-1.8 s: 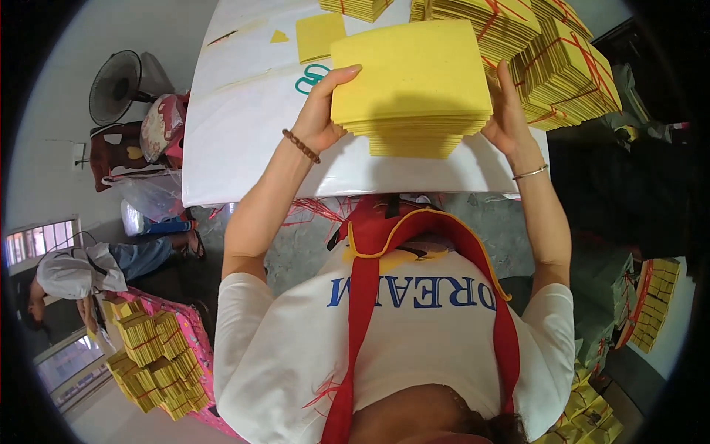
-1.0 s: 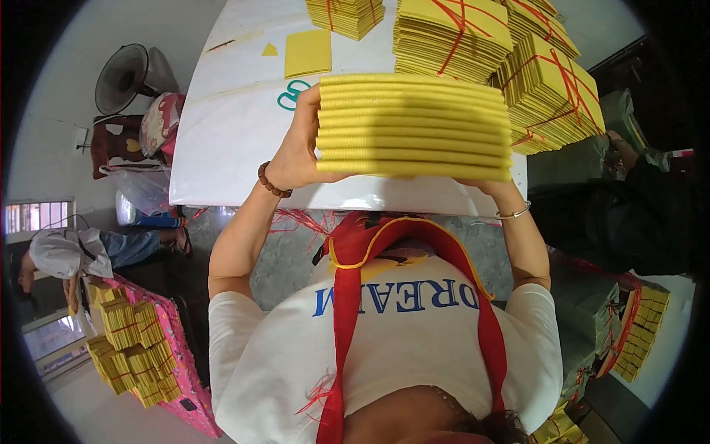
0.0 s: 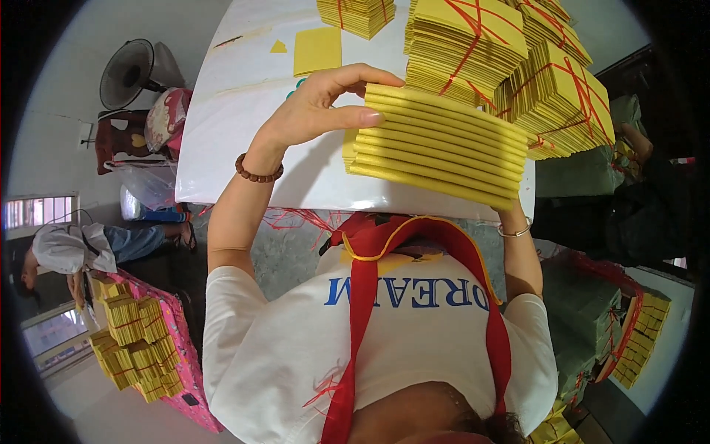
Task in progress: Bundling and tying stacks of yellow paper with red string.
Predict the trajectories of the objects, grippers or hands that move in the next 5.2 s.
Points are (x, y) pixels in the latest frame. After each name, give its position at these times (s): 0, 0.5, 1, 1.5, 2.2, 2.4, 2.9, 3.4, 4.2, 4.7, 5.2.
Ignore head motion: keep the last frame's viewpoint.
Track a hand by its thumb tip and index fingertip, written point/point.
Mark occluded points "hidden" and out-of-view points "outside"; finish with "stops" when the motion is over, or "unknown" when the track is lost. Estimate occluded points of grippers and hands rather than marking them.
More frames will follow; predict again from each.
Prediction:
stack of folded yellow paper: (437, 145) (429, 148) (431, 143) (428, 140) (426, 132) (427, 132) (398, 121) (394, 125) (393, 129) (388, 131) (388, 131)
left hand: (376, 117)/(394, 88) (365, 125)/(382, 96) (357, 138)/(380, 91) (347, 150)/(373, 86) (345, 168)/(362, 68) (356, 184)/(349, 61) (356, 86)/(358, 85) (359, 94)/(369, 98) (358, 99)/(368, 96) (206, 152)/(202, 144) unknown
right hand: (482, 150)/(490, 132) (460, 165)/(479, 136) (466, 164)/(480, 134) (453, 176)/(474, 136) (445, 179)/(464, 136) (444, 178)/(457, 142) (446, 99)/(423, 107) (434, 100)/(416, 108) (420, 112)/(432, 75) (409, 153)/(396, 127) (403, 147)/(401, 132)

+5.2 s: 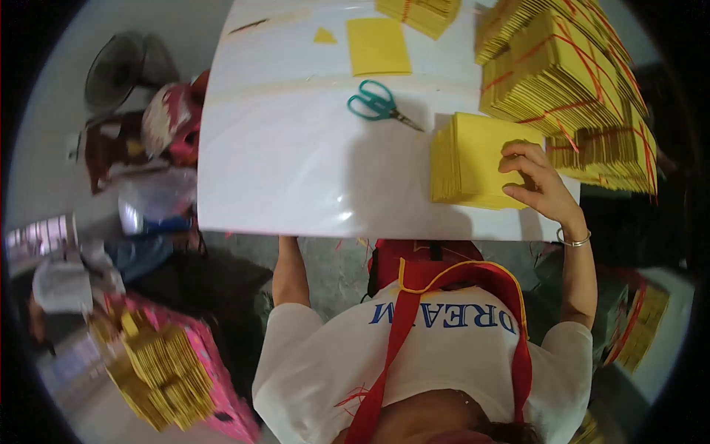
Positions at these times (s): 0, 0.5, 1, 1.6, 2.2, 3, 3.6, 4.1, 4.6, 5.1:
red plastic string: hidden hidden hidden hidden (173, 255) (511, 94) (505, 134) (502, 145) (485, 151) (477, 161)
right hand: (509, 190)/(508, 174) (506, 186)/(512, 180) (504, 185)/(511, 178) (501, 179)/(503, 160) (497, 169)/(488, 141) (513, 122)/(490, 125) (494, 118)/(489, 126) (491, 102)/(489, 111) (483, 111)/(481, 120) (486, 113)/(477, 121)

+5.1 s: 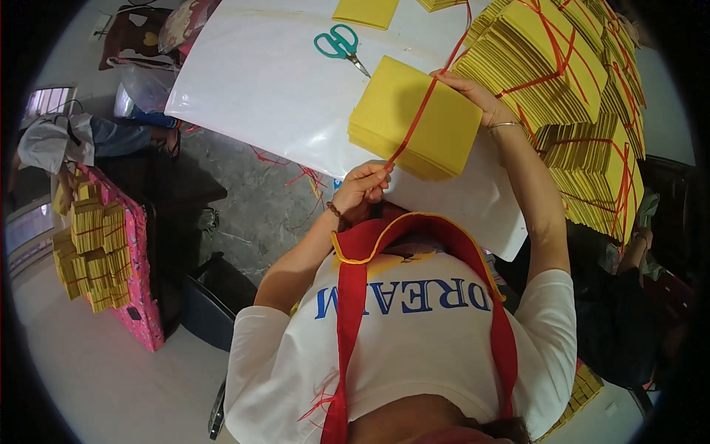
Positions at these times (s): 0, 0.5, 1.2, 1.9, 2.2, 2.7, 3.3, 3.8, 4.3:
stack of folded yellow paper: (415, 118) (405, 135) (396, 154) (405, 154) (409, 161) (383, 194) (412, 215) (427, 216) (434, 228)
red plastic string: (415, 120) (405, 130) (396, 151) (405, 154) (414, 189) (467, 126) (484, 139) (433, 100) (372, 240)
left hand: (380, 170)/(387, 170) (370, 170)/(363, 161) (354, 175)/(347, 166) (354, 167)/(358, 157) (351, 163)/(362, 138) (330, 169)/(353, 130) (338, 191)/(369, 147) (351, 212)/(389, 168) (355, 217)/(398, 183)
right hand: (439, 76)/(428, 81) (443, 102)/(428, 105) (428, 137)/(410, 139) (437, 155)/(423, 146) (432, 163)/(419, 152) (456, 165)/(441, 165) (470, 148)/(445, 153) (442, 135)/(422, 139) (426, 136)/(416, 144)

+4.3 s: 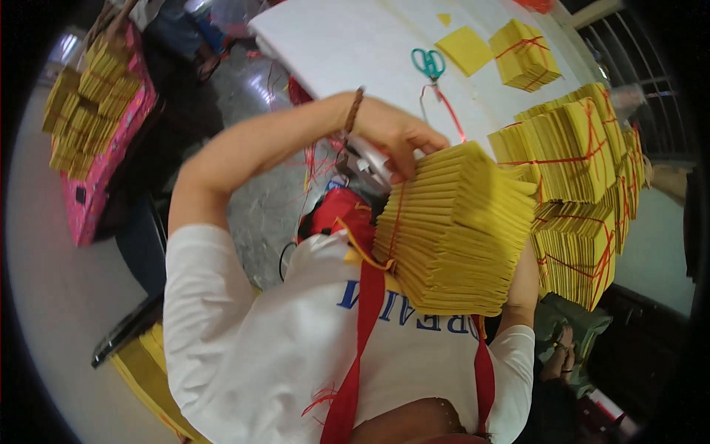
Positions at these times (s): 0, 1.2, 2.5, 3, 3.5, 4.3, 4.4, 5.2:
red plastic string: (397, 216) (405, 186) (527, 271) (504, 130) (475, 116) (488, 111) (487, 113) (392, 191)
left hand: (408, 180)/(450, 176) (463, 136)/(465, 135) (447, 158)/(454, 164) (460, 175)/(471, 183) (455, 165)/(468, 174) (449, 170)/(461, 177) (449, 169)/(463, 177) (463, 150)/(459, 152)
right hand: (478, 157)/(467, 159) (488, 151)/(478, 153) (590, 254)/(587, 244) (507, 143)/(497, 147) (490, 134)/(472, 147) (492, 136)/(478, 151) (489, 137)/(475, 153) (480, 143)/(473, 157)

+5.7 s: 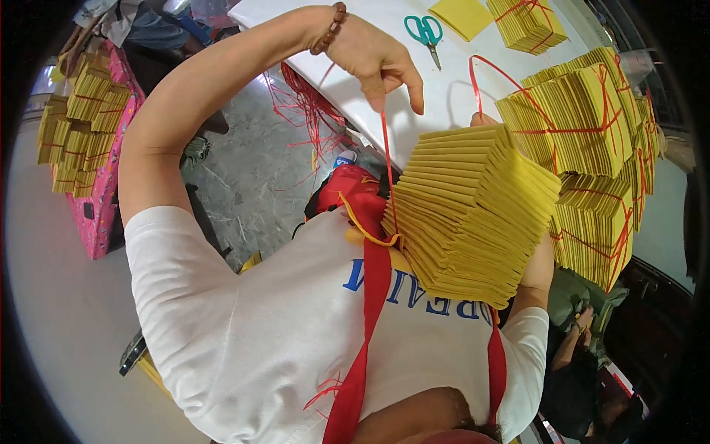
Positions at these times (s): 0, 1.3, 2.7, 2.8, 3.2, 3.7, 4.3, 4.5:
stack of folded yellow paper: (472, 215) (471, 206) (450, 179) (469, 176) (467, 131) (451, 92) (456, 108) (456, 108)
red plastic string: (388, 166) (416, 170) (354, 42) (349, 35) (413, 140) (422, 91) (444, 60) (453, 52)
left hand: (376, 114)/(406, 115) (483, 112)/(479, 109) (520, 175)/(533, 154) (498, 214)/(526, 175) (453, 105)/(473, 82) (413, 58)/(405, 58) (422, 59)/(409, 42) (394, 43)/(412, 7)
right hand: (484, 119)/(472, 131) (485, 126)/(458, 120) (483, 163)/(464, 148) (486, 159)/(465, 143) (477, 145)/(458, 141) (522, 162)/(504, 151) (452, 72)/(442, 81) (456, 70)/(441, 80)

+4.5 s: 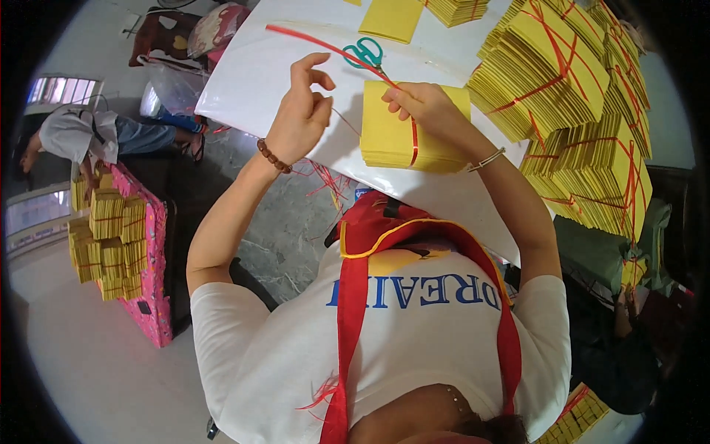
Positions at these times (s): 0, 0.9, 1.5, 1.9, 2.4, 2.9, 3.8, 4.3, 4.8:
red plastic string: (383, 78) (379, 105) (376, 116) (381, 106) (375, 104) (400, 118) (376, 99) (391, 104) (375, 109)
left hand: (326, 100)/(322, 59) (361, 116)/(357, 113) (371, 103)/(381, 104) (370, 91)/(370, 82) (338, 61)/(344, 87) (359, 87)/(347, 107) (369, 59)/(381, 76) (363, 111)/(362, 115) (365, 114)/(366, 109)
right hand: (395, 92)/(390, 105) (380, 101)/(374, 111) (382, 114)/(381, 112) (384, 106)/(398, 104) (384, 109)/(397, 107) (407, 123)/(420, 121) (380, 119)/(383, 114) stops

